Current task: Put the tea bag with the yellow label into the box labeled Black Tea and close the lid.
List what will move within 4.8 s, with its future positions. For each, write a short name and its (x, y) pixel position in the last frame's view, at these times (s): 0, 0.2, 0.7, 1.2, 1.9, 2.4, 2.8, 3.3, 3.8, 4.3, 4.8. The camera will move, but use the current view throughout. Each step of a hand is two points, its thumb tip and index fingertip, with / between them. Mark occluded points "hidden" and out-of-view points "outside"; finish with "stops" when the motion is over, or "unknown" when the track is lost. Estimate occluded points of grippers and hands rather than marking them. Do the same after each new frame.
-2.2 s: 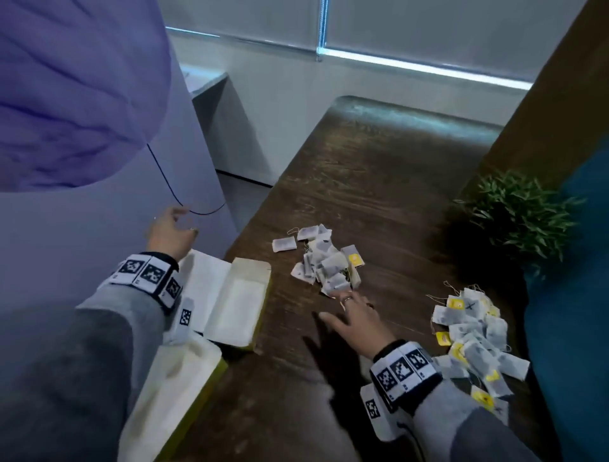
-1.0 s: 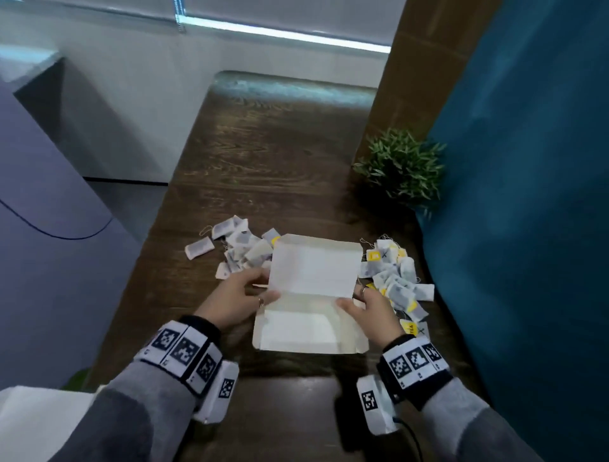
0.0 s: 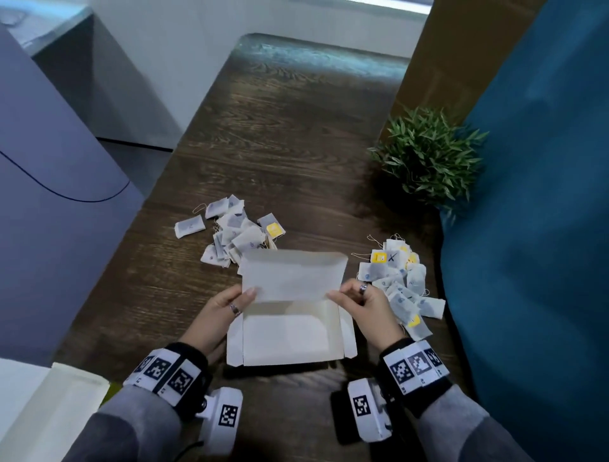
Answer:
yellow Lipton box labeled Black Tea: (290, 319) (269, 311) (258, 295) (269, 297) (283, 284) (293, 281) (297, 285) (320, 297) (319, 300) (316, 301) (314, 302)
bunch of yellow-label tea bags: (403, 303) (403, 303) (390, 292) (371, 270) (263, 303) (260, 315) (295, 321) stops
bunch of yellow-label tea bags: hidden hidden hidden hidden (389, 279) (389, 279) (400, 281) (417, 284) (356, 294) (316, 319) (325, 314)
left hand: (262, 290)/(268, 293) (235, 281)/(243, 287) (229, 263)/(237, 269) (242, 266)/(249, 270) (257, 262)/(255, 274) (263, 256)/(263, 273) (266, 263)/(271, 268) (288, 275)/(292, 281) (292, 276)/(293, 286) (293, 276)/(289, 288) (292, 275)/(288, 290)
right hand: (327, 293)/(336, 304) (312, 281)/(323, 300) (391, 304)/(390, 282) (370, 264)/(378, 260) (271, 286)/(280, 283) (263, 326)/(269, 317) (402, 263)/(414, 256) (408, 280)/(416, 277) (353, 288)/(361, 282) (315, 323)/(325, 313) (350, 311)/(348, 318)

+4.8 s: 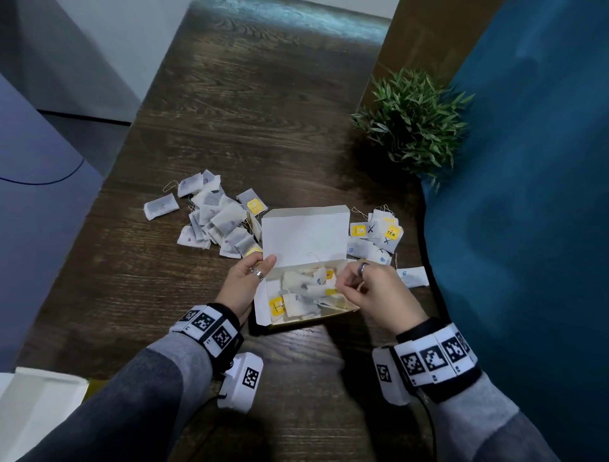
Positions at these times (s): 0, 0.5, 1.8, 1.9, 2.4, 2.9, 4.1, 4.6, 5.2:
yellow Lipton box labeled Black Tea: (304, 279) (307, 279) (306, 278) (307, 278) (306, 274) (307, 279) (291, 276) stops
small bunch of yellow-label tea bags: hidden hidden (402, 325) (401, 327) (295, 288) (281, 305) stops
small bunch of white tea bags: hidden hidden (373, 256) (373, 256) (373, 256) (373, 256) (368, 283) (365, 255) (317, 277)
left hand: (279, 253)/(275, 268) (279, 253)/(275, 258) (273, 258)/(280, 260) (273, 258)/(281, 258) (277, 259)/(281, 264) (275, 259)/(280, 265) (256, 259)/(263, 263) (260, 259)/(267, 258) (262, 259)/(267, 260)
right hand: (341, 285)/(340, 292) (349, 270)/(343, 269) (399, 326)/(398, 316) (398, 329)/(399, 319) (283, 299)/(290, 286) (353, 313)/(354, 295) (357, 290)/(367, 285) (353, 260)/(361, 256) (303, 282)/(308, 273)

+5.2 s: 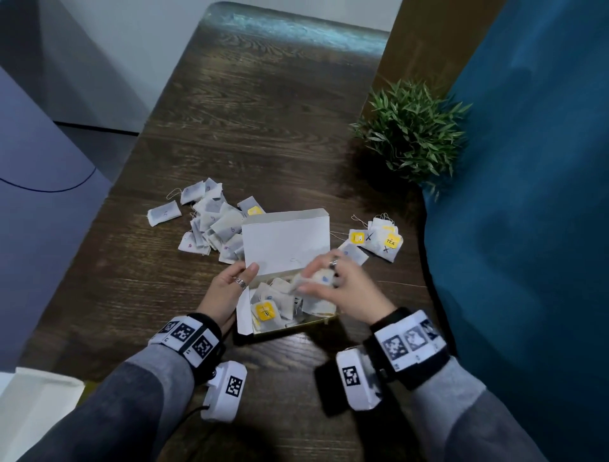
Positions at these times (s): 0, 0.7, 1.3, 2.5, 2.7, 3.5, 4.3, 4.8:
small bunch of white tea bags: (312, 283) (274, 310) (269, 311) hidden hidden hidden hidden hidden
yellow-label tea bag marked X: hidden hidden hidden (268, 289) (278, 294) (284, 292) (284, 292) hidden
bunch of yellow-label tea bags: (383, 239) (383, 239) (383, 239) (383, 239) (383, 239) (379, 234) (399, 234) (307, 292)
right hand: (298, 288)/(303, 279) (269, 320)/(279, 315) (294, 318)/(294, 306) (278, 286)/(281, 291) (291, 289)/(293, 295) (351, 254)/(357, 240) (398, 236)/(407, 237) (303, 299)/(313, 287)

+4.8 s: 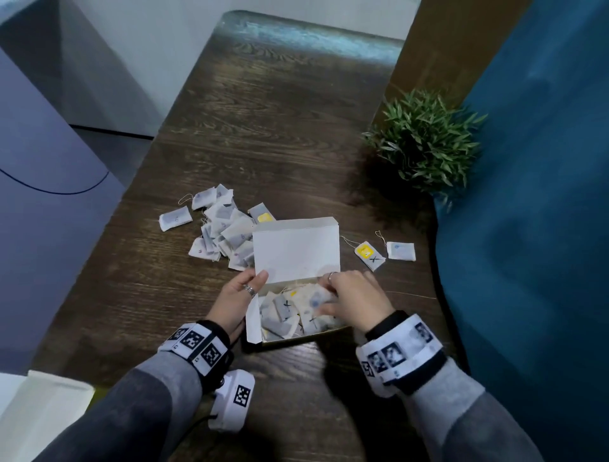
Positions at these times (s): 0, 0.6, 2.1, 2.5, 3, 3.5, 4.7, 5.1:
yellow Lipton box labeled Black Tea: (297, 291) (297, 291) (297, 291) (300, 289) (299, 287) (300, 292) (372, 276) (375, 285)
bunch of yellow-label tea bags: (316, 301) (297, 310) hidden hidden hidden hidden hidden hidden
pair of yellow-label tea bags: (383, 253) (383, 253) (304, 301) (274, 320) (272, 314) (281, 317) hidden hidden
left hand: (266, 274)/(273, 275) (271, 273)/(277, 272) (270, 271)/(275, 272) (268, 275)/(276, 275) (268, 274)/(276, 270) (267, 275)/(276, 272) (337, 267)/(338, 246) (323, 278)/(342, 245)
right hand: (312, 308)/(323, 296) (289, 304)/(294, 311) (304, 293)/(307, 288) (269, 316)/(280, 313) (266, 309)/(273, 305) (341, 273)/(353, 260) (405, 284)/(419, 262) (392, 301)/(410, 267)

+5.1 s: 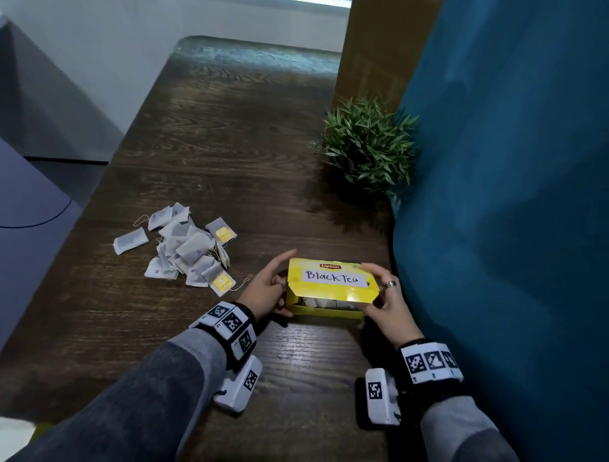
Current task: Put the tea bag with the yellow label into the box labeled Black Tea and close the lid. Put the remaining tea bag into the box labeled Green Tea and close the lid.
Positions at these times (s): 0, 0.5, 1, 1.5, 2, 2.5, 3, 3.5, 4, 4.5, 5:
yellow Lipton box labeled Black Tea: (331, 287) (330, 287) (328, 284) (329, 282) (326, 284) (332, 272) (343, 273) stops
yellow tea box with white interior: (15, 435) (15, 435) (15, 435) (15, 435) (15, 435) (15, 435) (15, 435) outside (94, 341) (210, 339) (257, 321)
left hand: (282, 285)/(297, 251) (287, 300)/(308, 259) (304, 297)/(304, 256) (305, 292)/(308, 257) (309, 308)/(313, 264) (288, 309)/(282, 258) (39, 247)/(50, 213) outside (15, 314)/(28, 306) (168, 299)/(172, 304) (208, 254)/(197, 230)
right hand: (346, 300)/(360, 265) (350, 299)/(353, 276) (346, 305)/(350, 276) (349, 302)/(355, 272) (338, 316)/(347, 280) (347, 302)/(354, 275) (106, 358)/(118, 328) (29, 388)/(47, 385) (153, 327)/(160, 337) (235, 308)/(242, 297) (291, 295)/(284, 284)

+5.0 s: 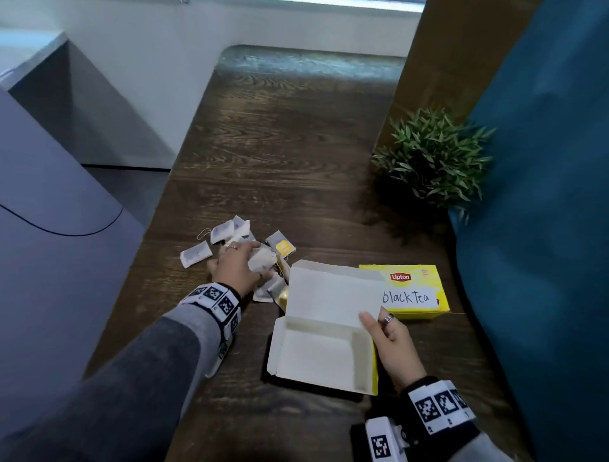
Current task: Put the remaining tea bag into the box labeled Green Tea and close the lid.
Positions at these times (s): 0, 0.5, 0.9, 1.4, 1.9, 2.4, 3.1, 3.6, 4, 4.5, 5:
bunch of white tea bags: (261, 259) (247, 255) (221, 245) (337, 338) (316, 360) (314, 363) (314, 363) hidden hidden hidden hidden
bunch of white tea bags: hidden hidden hidden (252, 279) (252, 279) (256, 277) (257, 272) (320, 357) stops
small bunch of white tea bags: hidden hidden hidden (225, 284) (225, 284) (225, 284) (225, 284) (225, 284) (235, 284) (240, 284) (258, 259)
left hand: (271, 270)/(259, 244) (252, 261)/(253, 248) (235, 247)/(229, 231) (340, 337)/(341, 310) (296, 346)/(313, 337) (253, 257)/(253, 247) (262, 275)/(256, 265) (292, 342)/(319, 331) (245, 270)/(228, 257) (254, 287)/(242, 276) (249, 270)/(259, 243)
right hand: (362, 315)/(354, 303) (356, 319)/(349, 308) (352, 315)/(345, 303) (353, 321)/(344, 312) (349, 319)/(344, 309) (356, 321)/(351, 310) (356, 320)/(352, 307) (356, 323)/(351, 311) (368, 328)/(362, 317) (365, 328)/(360, 316) (362, 324)/(357, 315)

